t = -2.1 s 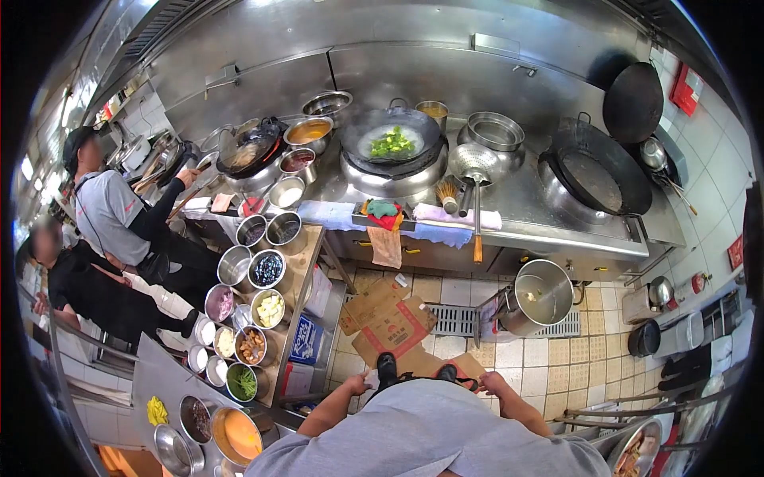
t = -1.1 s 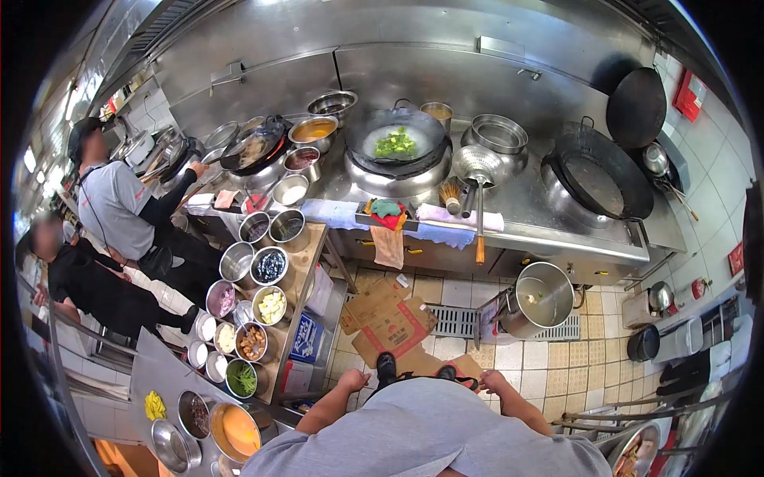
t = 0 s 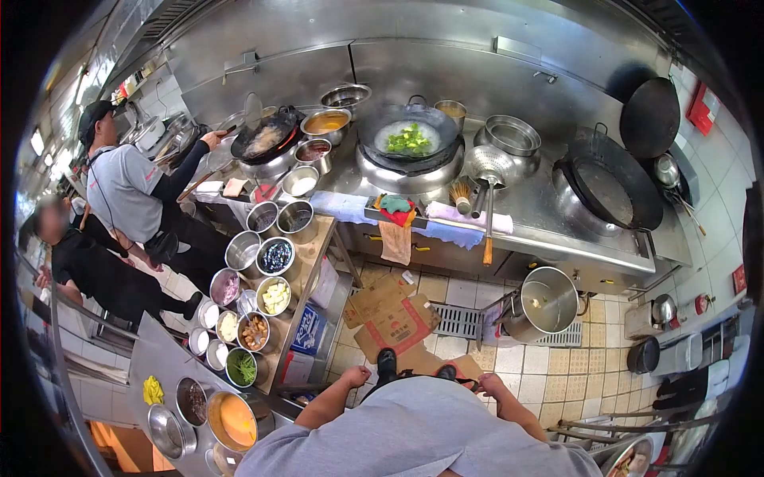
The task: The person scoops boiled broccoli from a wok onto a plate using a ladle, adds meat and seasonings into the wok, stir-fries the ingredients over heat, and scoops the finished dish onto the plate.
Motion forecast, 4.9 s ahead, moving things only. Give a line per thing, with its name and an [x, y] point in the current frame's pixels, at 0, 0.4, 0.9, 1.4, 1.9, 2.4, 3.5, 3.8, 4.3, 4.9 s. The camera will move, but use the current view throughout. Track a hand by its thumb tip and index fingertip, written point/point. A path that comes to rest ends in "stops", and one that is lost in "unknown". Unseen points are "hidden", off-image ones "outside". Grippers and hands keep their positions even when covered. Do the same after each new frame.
steel ladle with wooden handle: [489, 212] [489, 212] [489, 212] [489, 212] [489, 212] [489, 212] [489, 212] [489, 212] [491, 191] [439, 143]
left hand: [371, 374]/[369, 375] [371, 374]/[369, 375] [371, 375]/[369, 374] [371, 375]/[369, 375] [371, 374]/[368, 373] [372, 373]/[369, 375] [370, 380]/[368, 380] [356, 352]/[354, 354] [362, 350]/[362, 345] [343, 293]/[344, 295]
right hand: [479, 382]/[475, 379] [479, 383]/[475, 380] [478, 383]/[473, 382] [479, 381]/[476, 380] [480, 379]/[475, 378] [478, 382]/[473, 380] [470, 386]/[468, 388] [480, 353]/[474, 362] [483, 211]/[485, 214] [435, 162]/[438, 161]

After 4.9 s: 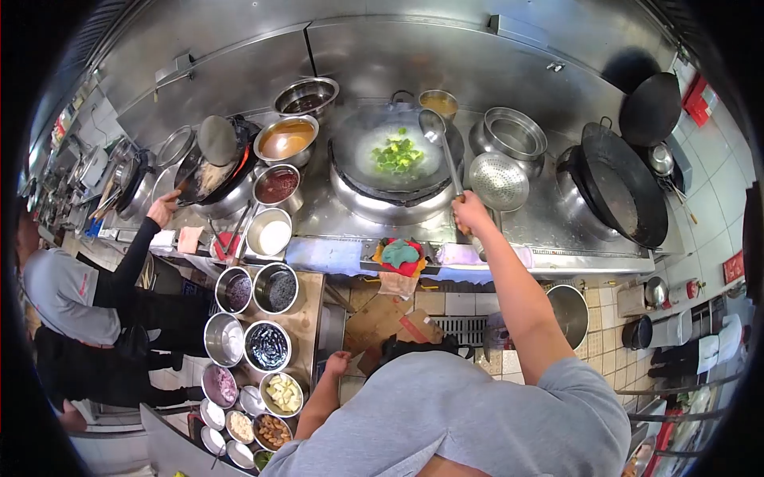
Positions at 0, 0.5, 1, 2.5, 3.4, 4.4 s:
steel ladle with wooden handle: [452, 171] [444, 176] [442, 170] [466, 199] [431, 170] [511, 226]
left hand: [350, 354]/[352, 354] [349, 368]/[351, 371] [349, 359]/[352, 359] [351, 354]/[352, 354] [344, 353]/[345, 354] [349, 376]/[352, 375]
right hand: [453, 203]/[455, 200] [445, 210]/[447, 210] [448, 199]/[450, 199] [515, 239]/[509, 217] [442, 199]/[445, 190] [514, 270]/[521, 252]

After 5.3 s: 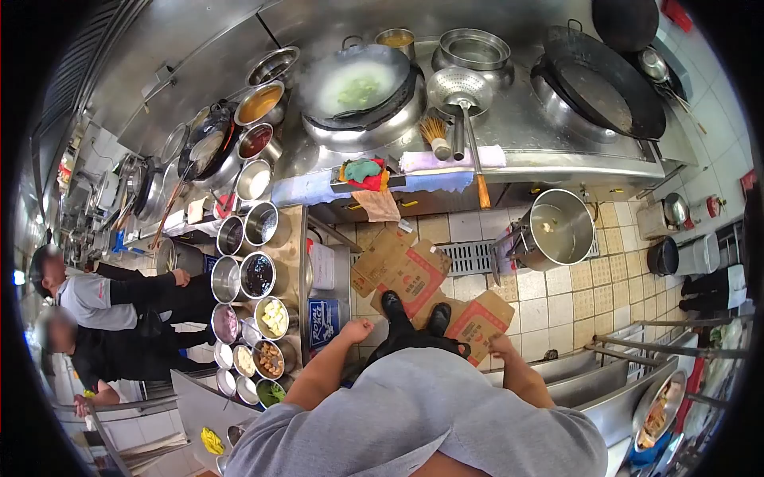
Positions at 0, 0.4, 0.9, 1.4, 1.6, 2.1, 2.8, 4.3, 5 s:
left hand: [373, 327]/[371, 326] [376, 343]/[375, 343] [342, 371]/[340, 369] [375, 345]/[376, 343] [370, 354]/[371, 352] [361, 355]/[361, 354] stops
right hand: [486, 337]/[486, 341] [473, 304]/[471, 305] [471, 347]/[469, 349] [474, 333]/[472, 335] [473, 340]/[471, 341] stops

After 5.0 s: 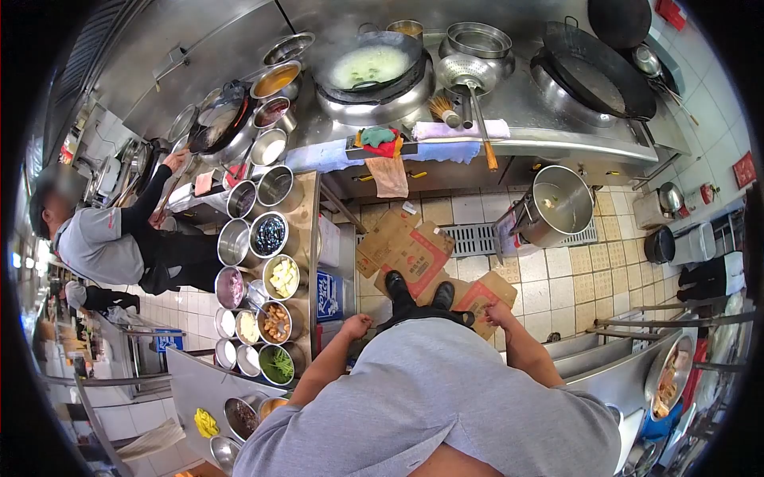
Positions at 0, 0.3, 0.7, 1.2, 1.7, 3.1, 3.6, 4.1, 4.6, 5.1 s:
steel ladle with wooden handle: [480, 119] [480, 119] [480, 119] [480, 119] [480, 119] [480, 119] [480, 119] [474, 95] [433, 68] [396, 79]
left hand: [372, 322]/[370, 321] [371, 322]/[370, 321] [372, 322]/[370, 321] [371, 323]/[372, 322] [371, 323]/[372, 322] [375, 312]/[372, 310] [368, 304]/[369, 303] [357, 309]/[358, 313] [350, 238]/[351, 240] [382, 267]/[382, 264]
right hand: [485, 310]/[482, 308] [485, 310]/[482, 309] [485, 310]/[482, 308] [487, 311]/[481, 307] [486, 312]/[481, 308] [487, 315]/[486, 311] [513, 204]/[498, 207] [476, 115]/[479, 119] [449, 91]/[446, 89] [415, 92]/[415, 90]

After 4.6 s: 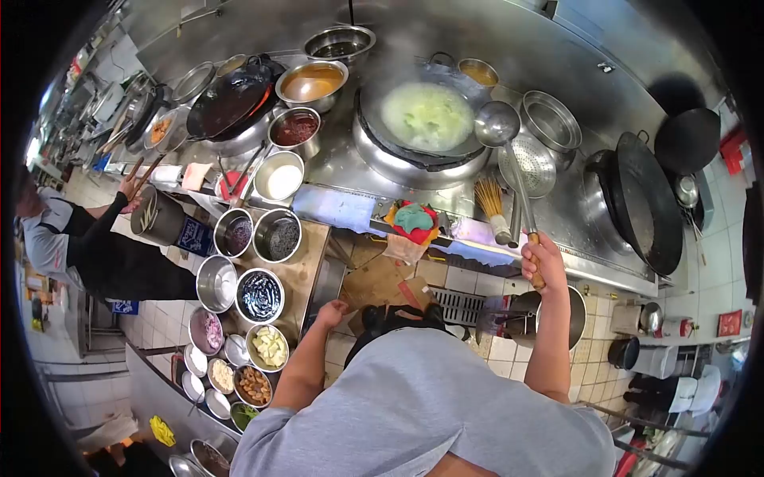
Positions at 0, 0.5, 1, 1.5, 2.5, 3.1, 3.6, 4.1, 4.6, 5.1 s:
steel ladle with wooden handle: [521, 191] [471, 178] [492, 145] [592, 215] [464, 136] [482, 163] [535, 188] [466, 161] [466, 162] [483, 178]
green cloth: [413, 218] [413, 218] [413, 218] [413, 218] [413, 218] [413, 218] [413, 218] [421, 218] [402, 184] [413, 162]
left hand: [345, 308]/[346, 307] [371, 346]/[371, 340] [376, 364]/[376, 366] [364, 339]/[365, 334] [369, 357]/[370, 357] [355, 351]/[357, 349] [379, 327]/[378, 327] [427, 217]/[428, 199] [407, 168]/[414, 179] [425, 150]/[424, 157]
right hand: [530, 243]/[526, 233] [490, 214]/[488, 209] [540, 166]/[513, 162] [589, 238]/[589, 235] [465, 162]/[464, 162] [496, 227]/[497, 208] [581, 238]/[577, 215] [456, 212]/[458, 214] [469, 227]/[472, 228] [477, 258]/[486, 262]

